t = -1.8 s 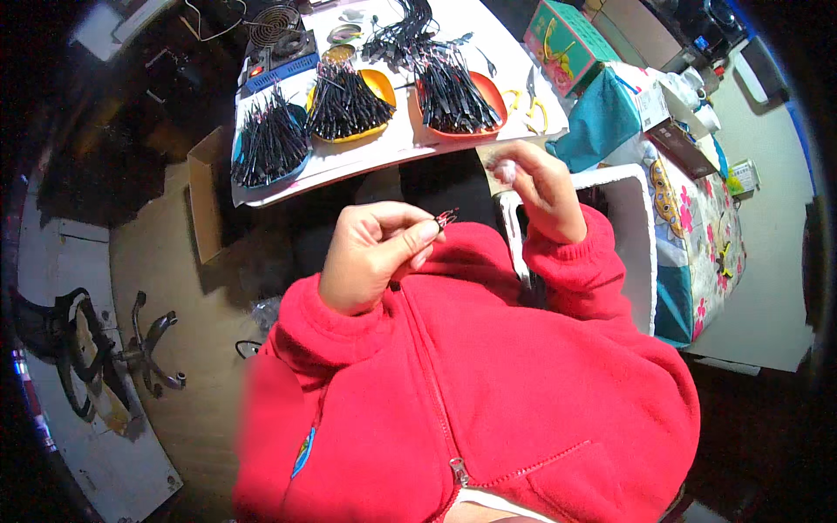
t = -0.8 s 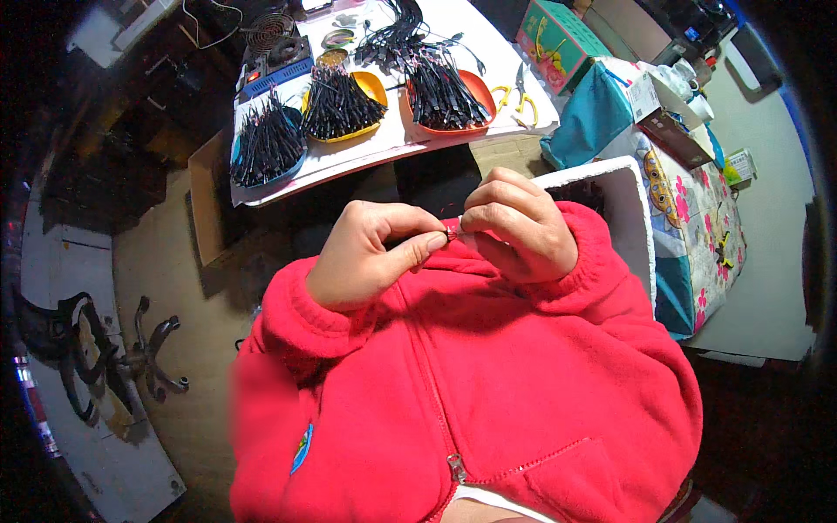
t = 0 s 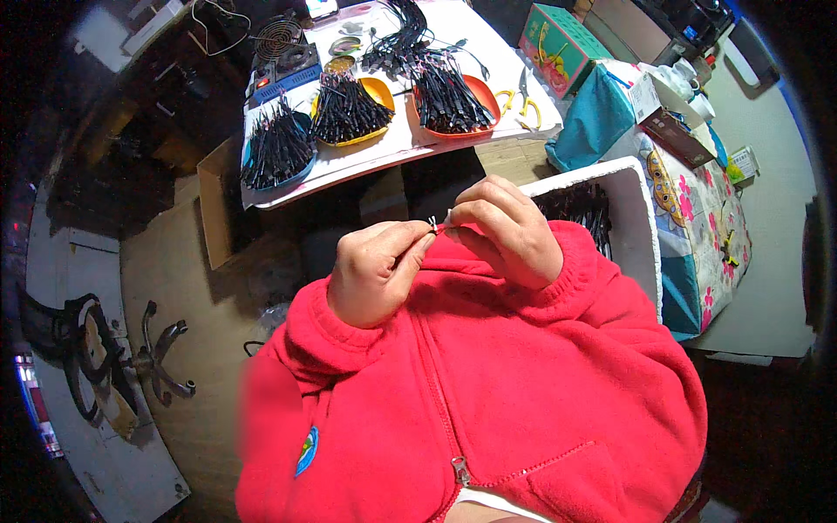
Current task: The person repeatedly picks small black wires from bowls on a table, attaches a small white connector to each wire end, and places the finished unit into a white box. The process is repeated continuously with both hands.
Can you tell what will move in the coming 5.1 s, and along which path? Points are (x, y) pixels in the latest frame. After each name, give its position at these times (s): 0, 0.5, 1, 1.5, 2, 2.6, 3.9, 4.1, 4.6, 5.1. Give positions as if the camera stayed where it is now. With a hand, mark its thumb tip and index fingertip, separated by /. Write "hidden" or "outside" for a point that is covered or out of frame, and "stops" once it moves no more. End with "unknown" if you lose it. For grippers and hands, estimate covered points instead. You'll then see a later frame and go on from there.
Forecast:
black multi-lead cable bundle: (432, 230) (399, 236) (429, 254) (427, 277) (436, 274) (427, 261) (393, 191) (389, 185) (340, 57) (334, 75)
left hand: (426, 241)/(427, 232) (421, 255)/(435, 229) (423, 256)/(432, 251) (414, 278)/(426, 271) (431, 274)/(443, 263) (416, 261)/(431, 258) (393, 200)/(400, 191) (388, 190)/(395, 181) (339, 59)/(338, 56) (333, 74)/(330, 77)
right hand: (457, 236)/(455, 218) (455, 234)/(451, 240) (457, 256)/(452, 235) (497, 219)/(489, 185) (457, 281)/(458, 265) (452, 266)/(450, 248) (417, 194)/(412, 173) (408, 185)/(411, 169) (397, 227)/(393, 224) (397, 231)/(396, 234)

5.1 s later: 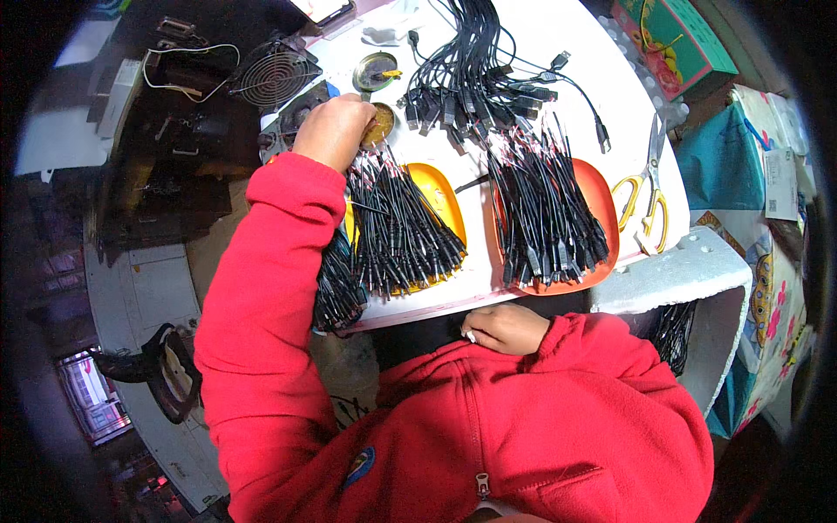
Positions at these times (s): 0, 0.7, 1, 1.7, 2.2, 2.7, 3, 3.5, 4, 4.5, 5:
black multi-lead cable bundle: (369, 120) (294, 125) (294, 123) (297, 122) (255, 139) (438, 458) (541, 485) (526, 479) (526, 489) (515, 463) (429, 435)
left hand: (366, 120)/(364, 122) (293, 124)/(287, 120) (289, 122)/(286, 115) (293, 118)/(290, 115) (252, 140)/(247, 133) (442, 507)/(449, 484) (546, 474)/(566, 461) (537, 479)/(544, 463) (534, 480)/(548, 467) (529, 454)/(534, 462) (438, 440)/(431, 435)
right hand: (471, 337)/(470, 332) (475, 327)/(470, 323) (476, 326)/(470, 321) (476, 326)/(469, 319) (478, 322)/(475, 316) (456, 472)/(441, 440) (550, 457)/(559, 439) (577, 463)/(588, 471) (561, 487)/(568, 499) (550, 474)/(552, 463) (679, 415)/(599, 404)

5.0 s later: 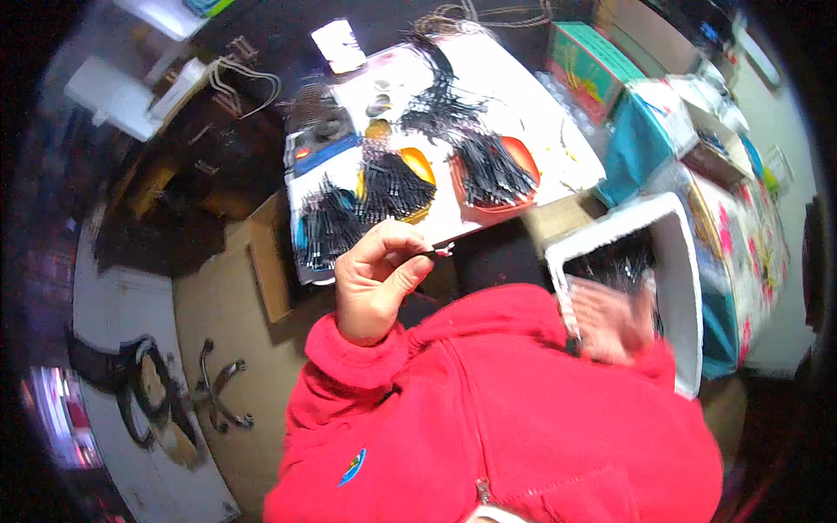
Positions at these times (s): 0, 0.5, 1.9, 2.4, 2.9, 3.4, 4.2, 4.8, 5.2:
black multi-lead cable bundle: (425, 254) (310, 194) (314, 142) (304, 126) (286, 214) (329, 230) (365, 271) (381, 285) (381, 285)
left hand: (432, 262)/(427, 251) (311, 196)/(307, 188) (317, 138)/(314, 138) (307, 122)/(306, 124) (269, 175)/(274, 174) (326, 233)/(322, 221) (366, 278)/(370, 268) (387, 292)/(389, 281) (387, 292)/(390, 285)
right hand: (644, 274)/(568, 287) (530, 286)/(539, 311) (509, 287)/(526, 312) (510, 283)/(527, 306) (515, 276)/(526, 300) (521, 278)/(528, 300) (462, 266)/(456, 241) (417, 287)/(409, 265) (418, 285)/(416, 263)

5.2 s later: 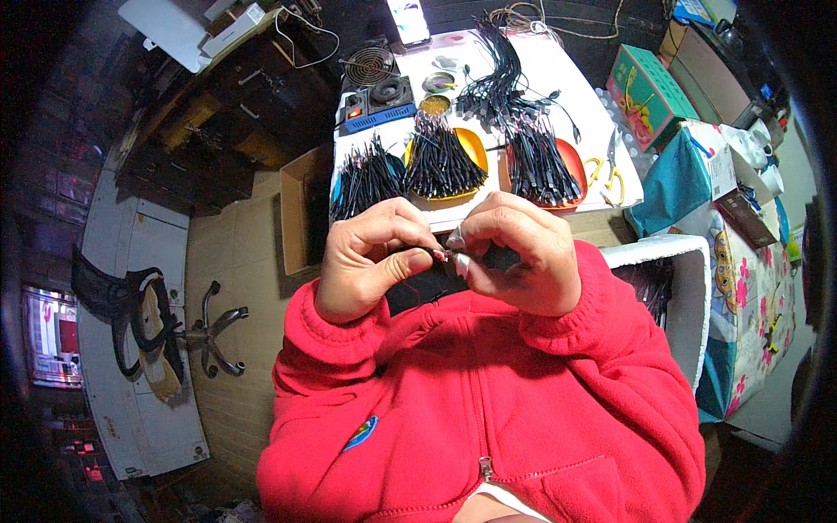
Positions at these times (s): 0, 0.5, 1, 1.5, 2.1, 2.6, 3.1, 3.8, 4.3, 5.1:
black multi-lead cable bundle: (426, 252) (452, 230) (718, 280) (655, 306) hidden hidden hidden hidden hidden hidden
left hand: (431, 261)/(435, 254) (439, 187)/(453, 182) (481, 260)/(485, 257) (495, 256)/(500, 256) (371, 13)/outside (397, 22)/outside (393, 7)/outside (350, 176)/(345, 176) (365, 180)/(357, 187) (405, 225)/(419, 226)
right hand: (462, 260)/(467, 238) (462, 256)/(450, 240) (702, 310)/(686, 300) (653, 316)/(654, 322) (547, 293)/(550, 309) (528, 276)/(538, 300) (531, 277)/(529, 289) (527, 272)/(541, 292) (532, 275)/(541, 289) (482, 237)/(475, 232)

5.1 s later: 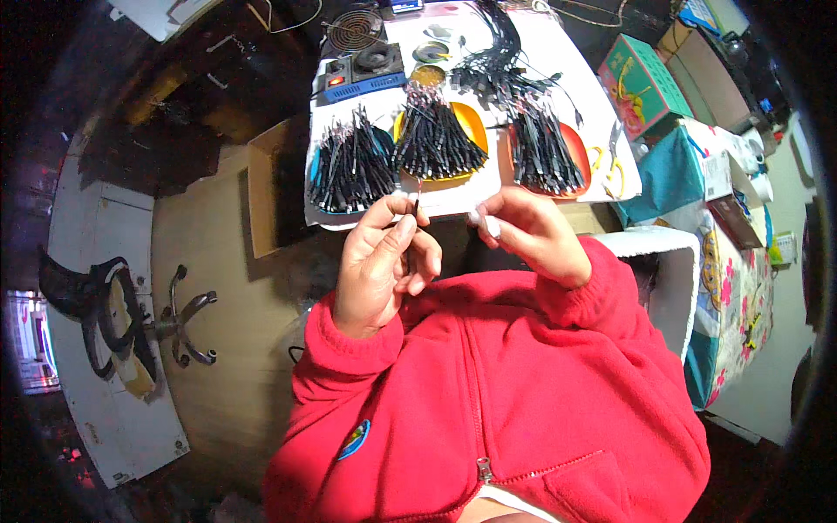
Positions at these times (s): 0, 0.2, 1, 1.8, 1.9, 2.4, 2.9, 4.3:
short black wire: (413, 220) (431, 242) (438, 239) (406, 222) (406, 222) (435, 209) (464, 243) (473, 223)
short black wire: hidden hidden hidden (464, 130) (467, 125) (451, 205) (468, 248) (475, 228)
left hand: (404, 214)/(419, 215) (421, 236)/(437, 241) (441, 245)/(441, 235) (406, 218)/(411, 211) (405, 217)/(411, 208) (432, 198)/(436, 178) (467, 229)/(471, 211) (471, 208)/(481, 209)
right hand: (487, 228)/(478, 222) (467, 217)/(455, 203) (452, 220)/(453, 224) (464, 118)/(474, 119) (466, 108)/(475, 109) (460, 214)/(461, 214) (497, 229)/(500, 216) (563, 148)/(569, 154)

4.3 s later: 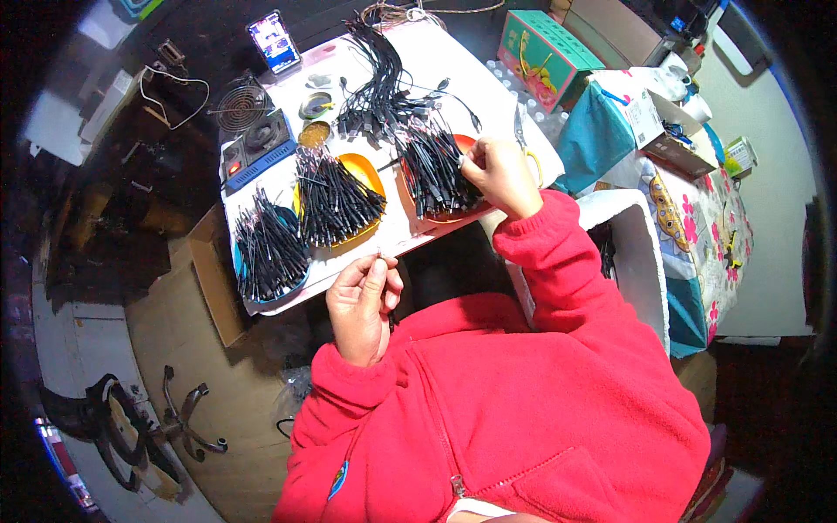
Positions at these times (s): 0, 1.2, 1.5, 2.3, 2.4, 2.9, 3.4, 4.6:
short black wire: (385, 277) (401, 304) (404, 302) (409, 276) (404, 268) (396, 268) (383, 250) (290, 337)
short black wire: (388, 281) (404, 303) (407, 301) (412, 275) (406, 268) (398, 268) (385, 249) (293, 336)
short black wire: (460, 170) (406, 290) (408, 292) (413, 273) (407, 265) (397, 265) (386, 249) (297, 337)
long black USB cable: hidden hidden hidden hidden hidden hidden (418, 93) (365, 372)
left hand: (378, 264)/(389, 260) (399, 286)/(413, 273) (402, 289)/(412, 275) (407, 278)/(421, 282) (398, 269)/(415, 275) (389, 266)/(408, 273) (383, 250)/(397, 250) (287, 331)/(303, 319)
right hand: (465, 160)/(474, 162) (416, 276)/(411, 267) (424, 283)/(426, 273) (421, 248)/(405, 249) (420, 237)/(401, 239) (403, 238)/(392, 243) (438, 105)/(437, 104) (388, 326)/(385, 313)

